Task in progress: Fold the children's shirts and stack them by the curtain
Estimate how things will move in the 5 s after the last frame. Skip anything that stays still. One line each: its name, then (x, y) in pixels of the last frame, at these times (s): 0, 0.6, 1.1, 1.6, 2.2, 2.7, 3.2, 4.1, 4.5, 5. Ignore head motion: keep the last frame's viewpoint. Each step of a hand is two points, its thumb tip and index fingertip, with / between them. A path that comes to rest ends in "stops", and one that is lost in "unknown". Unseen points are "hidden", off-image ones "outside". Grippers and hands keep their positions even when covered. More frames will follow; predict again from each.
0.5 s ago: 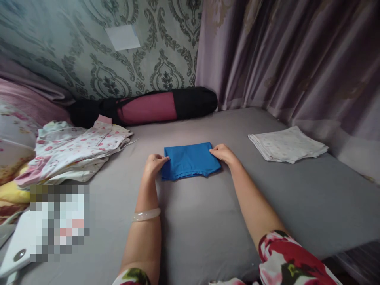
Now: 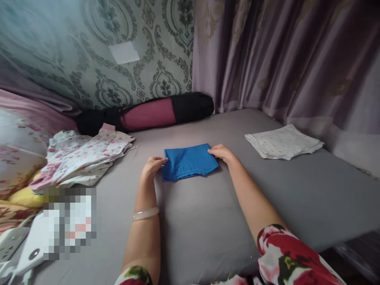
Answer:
folded blue shirt: (189, 161) (212, 148) (257, 138) (288, 133) (289, 136) (286, 136) (280, 139) (286, 140) stops
left hand: (170, 158)/(167, 162) (196, 143)/(193, 147) (237, 134)/(237, 137) (265, 134)/(266, 137) (268, 139)/(267, 143) (266, 140)/(266, 143) (248, 146)/(251, 144) (224, 150)/(227, 149) stops
right hand: (209, 150)/(209, 155) (229, 138)/(231, 140) (272, 126)/(274, 129) (315, 118)/(309, 123) (316, 118)/(313, 121) (313, 120)/(310, 122) (302, 129)/(301, 131) (296, 136)/(304, 137) (264, 132)/(268, 131) (259, 138)/(260, 134)

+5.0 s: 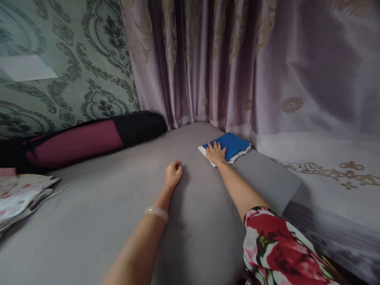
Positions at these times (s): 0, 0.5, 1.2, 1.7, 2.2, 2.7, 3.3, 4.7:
white shirt with pink hearts: (18, 192) (18, 192) (18, 192) (18, 192) (18, 192) (18, 192) outside (37, 185)
left hand: (179, 167)/(183, 164) (179, 167)/(183, 164) (144, 179)/(149, 174) (95, 192)/(102, 188) outside outside outside (24, 151)/(27, 153)
right hand: (208, 149)/(209, 144) (198, 158)/(199, 151) (160, 182)/(160, 175) (142, 194)/(143, 185) stops

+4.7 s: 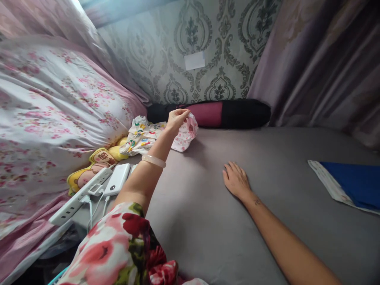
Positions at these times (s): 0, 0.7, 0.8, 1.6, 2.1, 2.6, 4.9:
white shirt with pink hearts: (185, 131) (223, 148) (228, 150) (228, 149) (234, 156) (256, 160) (241, 136)
left hand: (191, 111)/(190, 112) (236, 135)/(243, 126) (242, 139)/(250, 128) (218, 134)/(221, 127) (219, 135)/(216, 136) (222, 128)/(219, 135) (192, 100)/(193, 104)
right hand: (225, 172)/(225, 166) (227, 166)/(224, 156) (227, 165)/(226, 155) (257, 148)/(254, 148) (265, 148)/(260, 145) (286, 129)/(278, 131) (338, 109)/(310, 118)

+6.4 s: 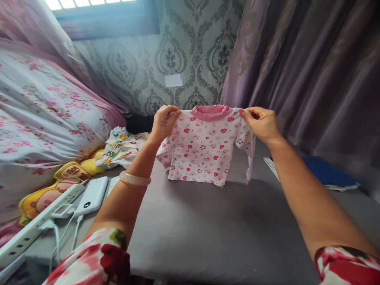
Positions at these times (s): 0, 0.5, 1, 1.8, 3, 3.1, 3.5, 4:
white shirt with pink hearts: (204, 147) (204, 150) (209, 162) (203, 184) (203, 189) (202, 189) (202, 185) (202, 185)
left hand: (179, 112)/(180, 114) (178, 118)/(178, 117) (155, 127)/(154, 114) (184, 151)/(183, 152) (188, 152)/(186, 154) stops
right hand: (240, 111)/(240, 114) (249, 115)/(245, 116) (282, 116)/(276, 110) (228, 149)/(227, 149) (221, 153)/(221, 153) stops

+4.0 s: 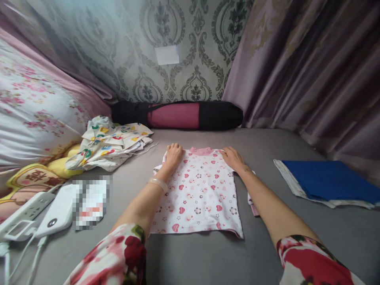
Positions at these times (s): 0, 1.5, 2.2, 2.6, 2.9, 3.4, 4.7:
left hand: (183, 151)/(182, 152) (248, 230)/(242, 228) (229, 192)/(233, 193) (221, 168)/(226, 166) (226, 165)/(228, 160) (230, 163)/(229, 159) (241, 172)/(230, 155)
right hand: (221, 151)/(222, 152) (235, 183)/(235, 185) (248, 201)/(251, 200) (256, 212)/(256, 210) (260, 205)/(255, 207) (276, 175)/(274, 174) unknown

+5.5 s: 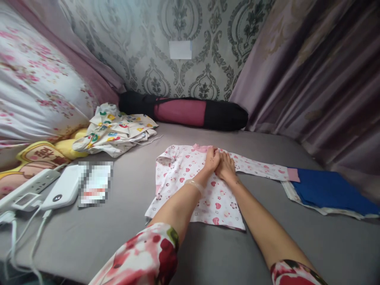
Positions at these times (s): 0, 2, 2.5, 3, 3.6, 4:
left hand: (217, 151)/(220, 151) (163, 154)/(162, 153) (158, 144)/(158, 144) (153, 138)/(149, 134) (138, 136)/(132, 125) (136, 140)/(136, 130)
right hand: (218, 163)/(221, 153) (178, 154)/(182, 149) (176, 155)/(180, 149) stops

